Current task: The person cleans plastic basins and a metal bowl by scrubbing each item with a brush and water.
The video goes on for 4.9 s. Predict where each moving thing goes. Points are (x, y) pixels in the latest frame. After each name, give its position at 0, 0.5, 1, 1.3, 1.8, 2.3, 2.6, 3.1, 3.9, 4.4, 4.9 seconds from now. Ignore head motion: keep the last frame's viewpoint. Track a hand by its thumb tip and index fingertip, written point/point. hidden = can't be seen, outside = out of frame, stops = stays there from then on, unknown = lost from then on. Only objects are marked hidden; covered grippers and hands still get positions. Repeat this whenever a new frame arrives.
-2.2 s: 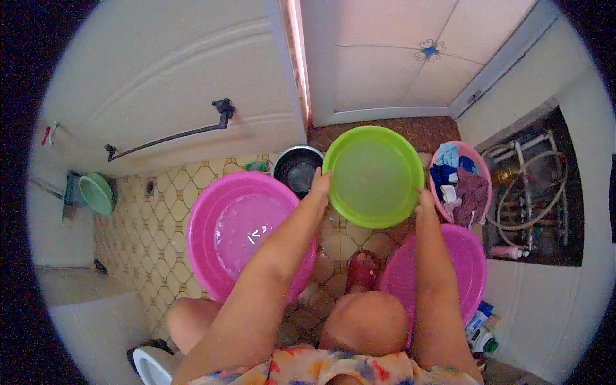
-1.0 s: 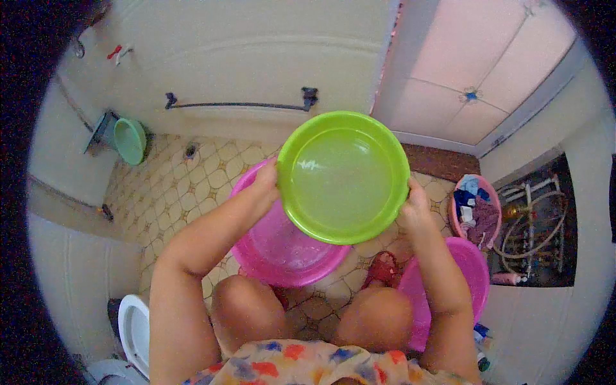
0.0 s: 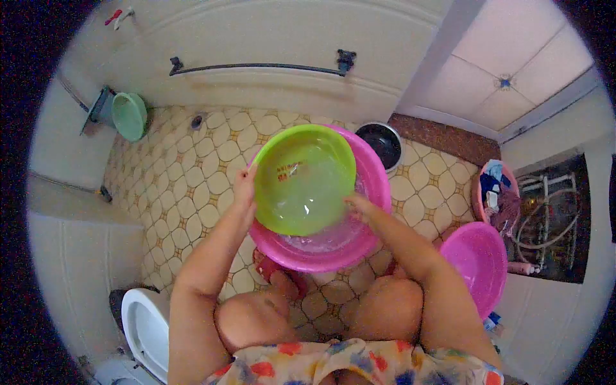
pink plastic basin with stickers: (474, 269) (474, 269) (474, 269) (462, 281) (462, 275) (499, 232) (486, 222) (463, 234) (459, 258) (467, 239) (467, 239)
left hand: (256, 164)/(255, 170) (324, 149)/(315, 141) (450, 237)/(447, 224) (432, 252)/(427, 241) (424, 269)/(421, 256) (423, 231)/(426, 220) (400, 219)/(399, 207) (399, 222)/(400, 213) (404, 217)/(403, 204) (316, 141)/(317, 126) (287, 135)/(287, 128)
right hand: (343, 200)/(342, 196) (395, 194)/(396, 173) (475, 284)/(479, 278) (467, 323)/(476, 323) (465, 322)/(468, 319) (510, 291)/(511, 288) (502, 279)/(503, 277) (475, 287)/(479, 283) (475, 286)/(485, 285) (485, 236)/(489, 216) (407, 163)/(408, 153)

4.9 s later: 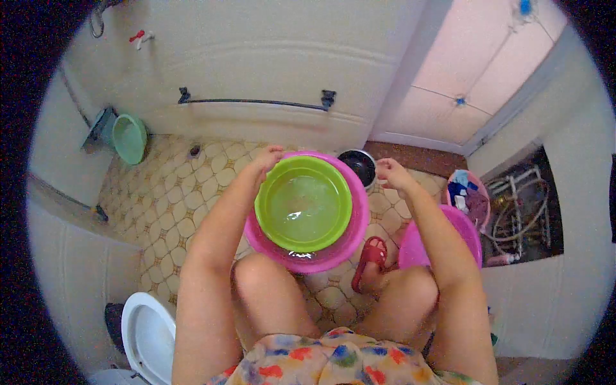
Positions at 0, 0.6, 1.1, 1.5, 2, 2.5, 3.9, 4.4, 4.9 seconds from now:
lime green plastic basin: (303, 204) (303, 204) (303, 204) (303, 204) (290, 197) (296, 192) (296, 205) (282, 179) (281, 184)
large pink plastic basin: (314, 256) (312, 250) (307, 241) (306, 217) stops
wooden scrub brush with green bristles: hidden (308, 151) (308, 151) (308, 151) (305, 152) (320, 118) (323, 193) (328, 192) (320, 188)
left hand: (285, 156)/(284, 152) (272, 177)/(268, 166) (259, 182)/(253, 170) (257, 181)/(254, 170) (258, 178)/(252, 169) (284, 162)/(278, 144) (264, 190)/(261, 191) (269, 178)/(261, 178) (263, 191)/(259, 184)
right hand: (376, 171)/(377, 164) (355, 183)/(359, 178) (346, 176)/(346, 171) (325, 150)/(327, 149) (323, 158)/(319, 151) (333, 133)/(333, 121) (329, 198)/(331, 197) (338, 204)/(340, 199) (337, 198)/(335, 192)

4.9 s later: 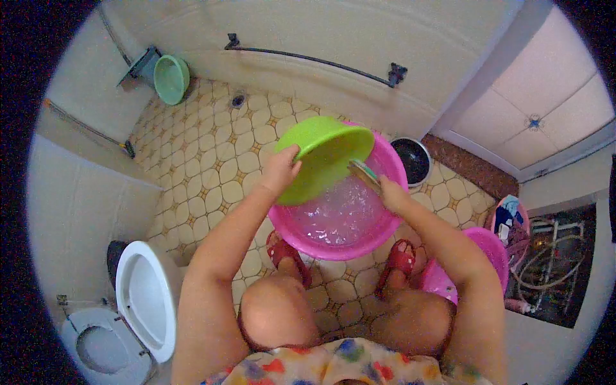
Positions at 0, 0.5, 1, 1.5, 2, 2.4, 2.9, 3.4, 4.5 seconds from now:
wooden scrub brush with green bristles: (367, 175) (356, 163) (338, 188) (290, 199) (294, 205) (293, 204) (298, 206) (311, 204) (293, 202)
left hand: (299, 163)/(295, 153) (284, 167)/(279, 155) (281, 172)/(278, 162) (280, 176)/(280, 171) (281, 172)/(280, 164) (279, 174)/(278, 164) (280, 165)/(274, 155) (282, 165)/(280, 159) (283, 168)/(280, 157)
right hand: (382, 190)/(381, 183) (366, 175)/(359, 160) (338, 195)/(338, 180) (293, 203)/(296, 196) (297, 209)/(301, 198) (292, 208)/(298, 195) (302, 211)/(306, 205) (313, 210)/(320, 197) (291, 211)/(299, 201)

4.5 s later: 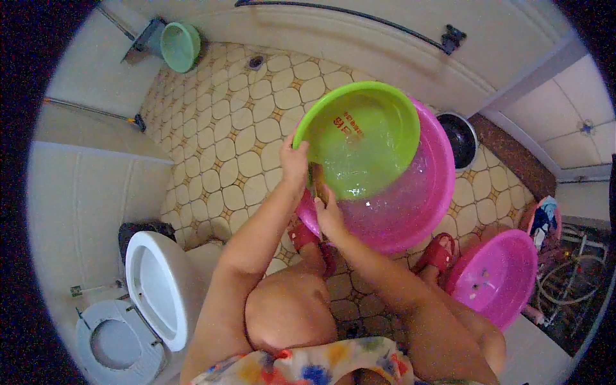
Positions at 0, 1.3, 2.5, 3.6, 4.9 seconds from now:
lime green plastic basin: (357, 141) (358, 142) (354, 144) (353, 148) (353, 153)
wooden scrub brush with green bristles: (319, 186) (332, 191) (325, 184) (402, 163) (321, 185)
left hand: (307, 143)/(304, 129) (309, 138)/(307, 119) (304, 142)/(304, 122) (303, 131)/(306, 116) (305, 134)/(304, 129)
right hand: (316, 196)/(326, 184) (330, 195)/(339, 179) (325, 191)/(329, 178) (414, 171)/(404, 158) (324, 185)/(319, 192)

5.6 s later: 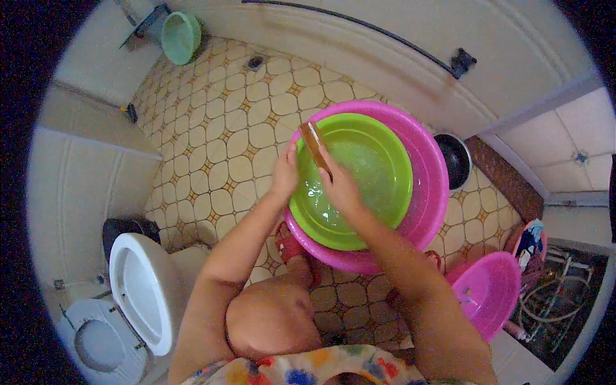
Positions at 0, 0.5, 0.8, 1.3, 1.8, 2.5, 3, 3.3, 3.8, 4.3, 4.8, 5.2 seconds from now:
lime green plastic basin: (351, 181) (348, 179) (350, 173) (356, 175) (345, 171) (353, 141) (377, 125) (375, 117) (364, 134) (356, 142) (352, 137) (355, 142)
wooden scrub brush with green bristles: (316, 149) (389, 147) (366, 153) (314, 172) (318, 179) (386, 164) (421, 132) (426, 120) (410, 140) (377, 167) (335, 189) (381, 168)
left hand: (294, 148)/(295, 146) (296, 144)/(297, 141) (296, 139)/(295, 137) (295, 149)/(297, 143) (300, 139)/(295, 133) (326, 139)/(330, 119) (344, 132)/(345, 107) (318, 163)/(306, 146) (314, 168)/(311, 161) (311, 180)/(312, 176) (307, 173)/(307, 170) (306, 173)/(306, 171)
right hand: (324, 170)/(326, 146) (382, 159)/(393, 144) (362, 163)/(375, 150) (312, 178)/(318, 166) (329, 196)/(319, 175) (405, 181)/(400, 158) (421, 146)/(427, 127) (429, 142)/(434, 118) (421, 159)/(423, 135) (384, 187)/(381, 165) (339, 206)/(339, 191) (385, 189)/(385, 169)

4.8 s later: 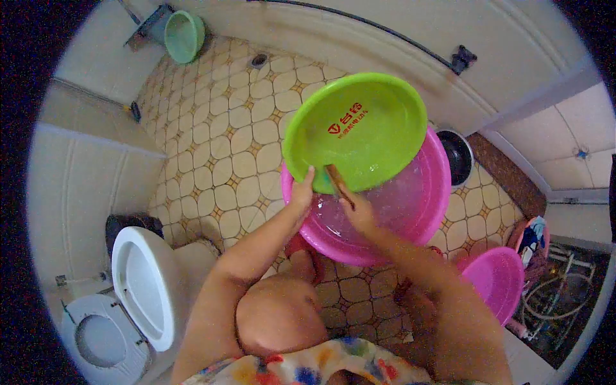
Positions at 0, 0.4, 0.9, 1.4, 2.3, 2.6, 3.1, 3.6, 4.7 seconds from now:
lime green plastic basin: (354, 133) (358, 138) (355, 133) (363, 132) (358, 144) (364, 141) (360, 137) (358, 143) (362, 145)
wooden scrub brush with green bristles: (338, 184) (383, 163) (353, 179) (368, 172) (367, 177) (393, 156) (363, 186) (388, 158) (392, 147)
left hand: (310, 168)/(310, 165) (310, 168)/(309, 167) (309, 164)/(310, 162) (319, 174)/(306, 155) (316, 184)/(315, 175) (317, 178)/(316, 168) (312, 172)/(309, 163) (306, 164)/(300, 145) (319, 191)/(315, 172)
right hand: (342, 200)/(342, 186) (388, 184)/(387, 165) (358, 195)/(357, 178) (371, 181)/(369, 177) (373, 188)/(372, 170) (399, 173)/(399, 152) (368, 207)/(371, 186) (400, 172)/(401, 154) (399, 165)/(406, 141)

